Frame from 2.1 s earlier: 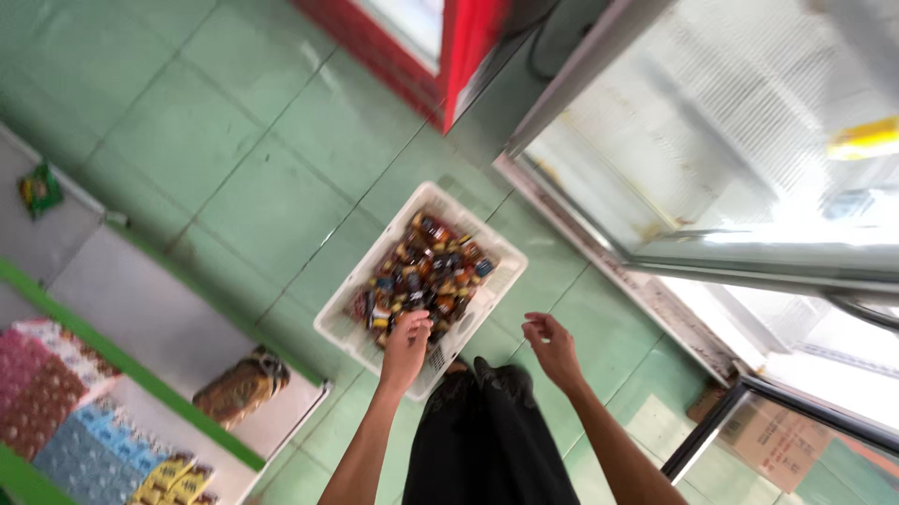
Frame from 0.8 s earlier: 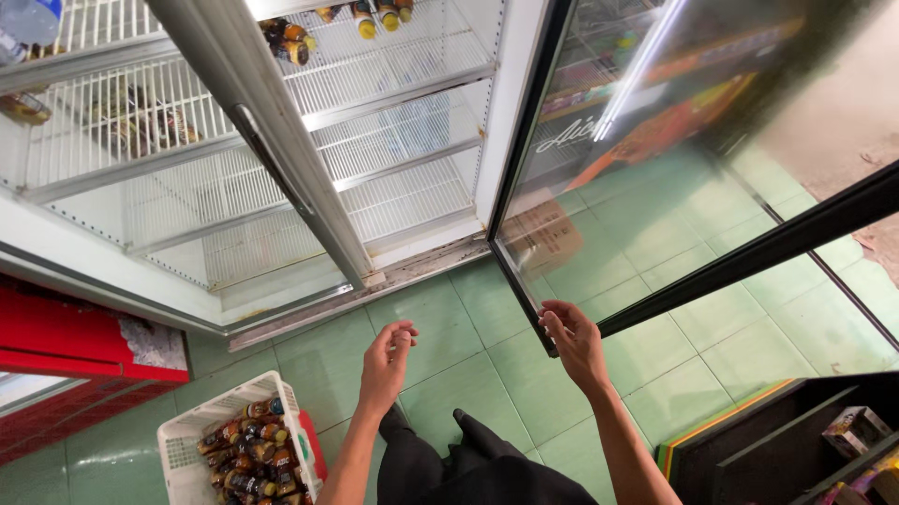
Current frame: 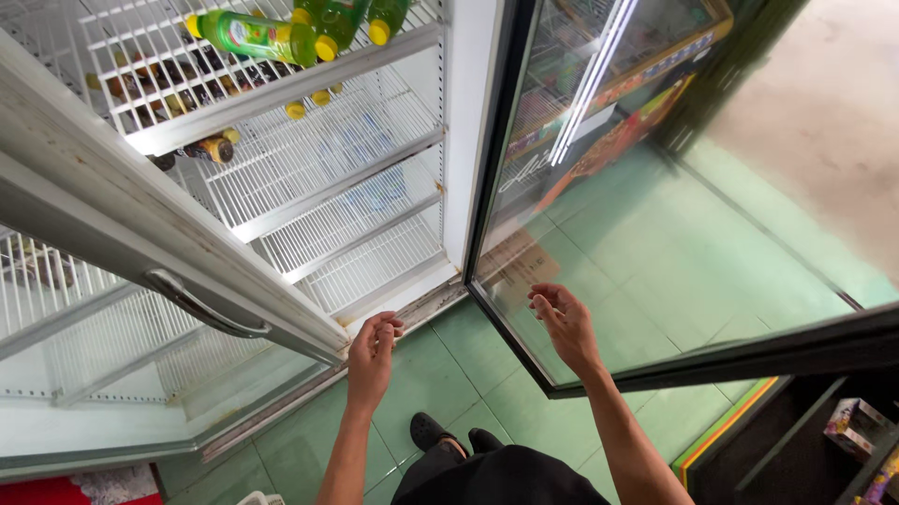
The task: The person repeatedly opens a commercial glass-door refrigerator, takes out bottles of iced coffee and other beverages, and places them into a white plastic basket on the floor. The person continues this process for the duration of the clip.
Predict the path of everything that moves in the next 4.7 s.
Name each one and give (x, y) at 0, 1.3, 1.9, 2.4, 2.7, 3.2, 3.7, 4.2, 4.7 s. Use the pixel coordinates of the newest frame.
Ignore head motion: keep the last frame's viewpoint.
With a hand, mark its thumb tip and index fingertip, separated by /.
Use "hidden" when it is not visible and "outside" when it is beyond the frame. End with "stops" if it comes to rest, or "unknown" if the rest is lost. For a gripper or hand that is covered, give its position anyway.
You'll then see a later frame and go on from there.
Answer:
brown iced coffee bottle with yellow cap and teal label: (316, 88) hidden hidden hidden (415, 107) (421, 93) (444, 144) (476, 253) (428, 417)
left hand: (389, 326)/(396, 316) (362, 175)/(360, 171) (356, 183)/(353, 181) (363, 185)/(360, 183) (367, 187)/(367, 184) (369, 208)/(374, 204) (401, 211)/(400, 201) (434, 281)/(408, 262) (394, 450)/(369, 427)
right hand: (538, 296)/(533, 287) (418, 118)/(419, 110) (399, 125)/(401, 112) (398, 124)/(401, 106) (410, 120)/(416, 110) (442, 124)/(449, 111) (483, 175)/(483, 157) (520, 261)/(508, 241) (473, 396)/(454, 380)

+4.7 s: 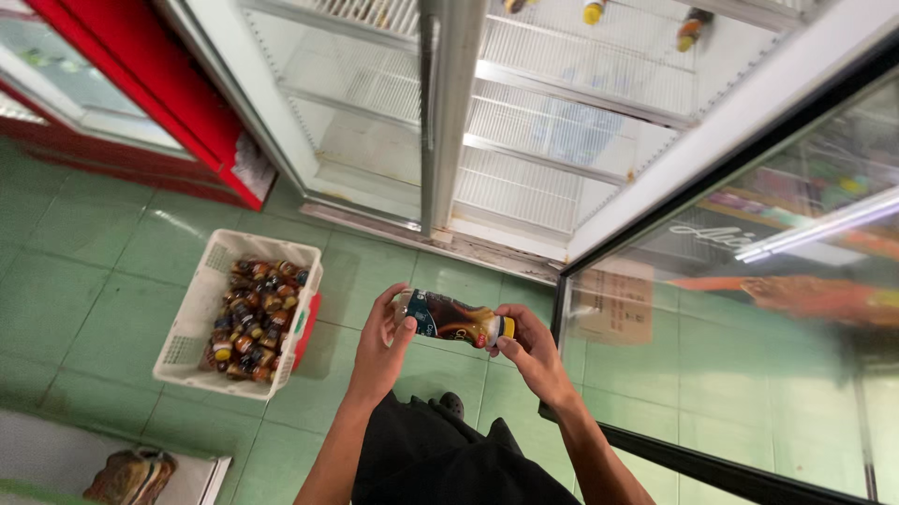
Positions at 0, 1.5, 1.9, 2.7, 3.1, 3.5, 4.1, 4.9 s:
brown iced coffee bottle with yellow cap and teal label: (455, 320) (169, 317) (206, 282) (268, 315) (255, 327) (255, 327) (255, 327) hidden
left hand: (412, 318)/(405, 286) (151, 347)/(134, 343) (152, 363)/(150, 364) (231, 404)/(233, 403) (255, 399)/(256, 398) (199, 384)/(202, 383) (138, 369)/(150, 363) (378, 278)/(384, 266)
right hand: (500, 338)/(494, 314) (188, 312)/(193, 308) (209, 281)/(216, 276) (272, 319)/(275, 308) (282, 321)/(292, 311) (268, 310)/(271, 307) (273, 283)/(272, 282) (596, 341)/(585, 326)

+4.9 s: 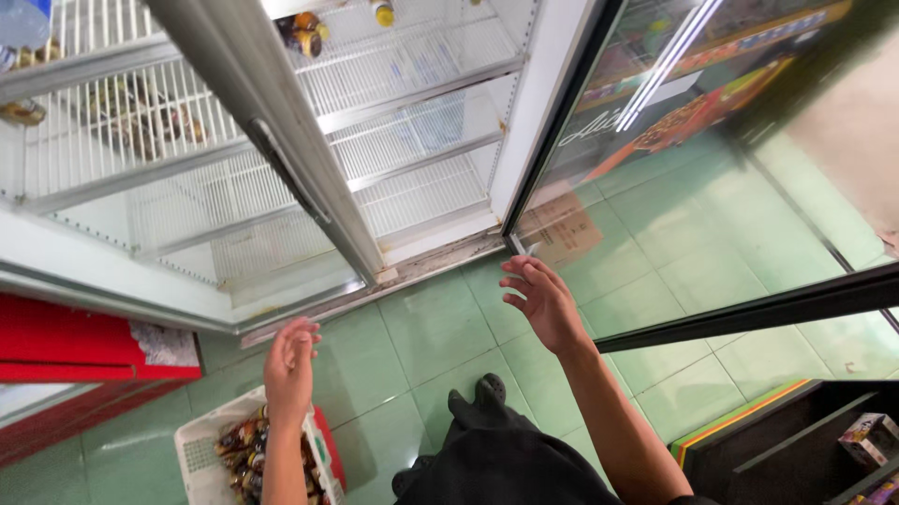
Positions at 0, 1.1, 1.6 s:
left hand: (306, 335)/(307, 321) (434, 175)/(435, 171) (430, 119)/(430, 116)
right hand: (530, 267)/(515, 261) (593, 173)/(581, 174) (550, 126)/(546, 126)

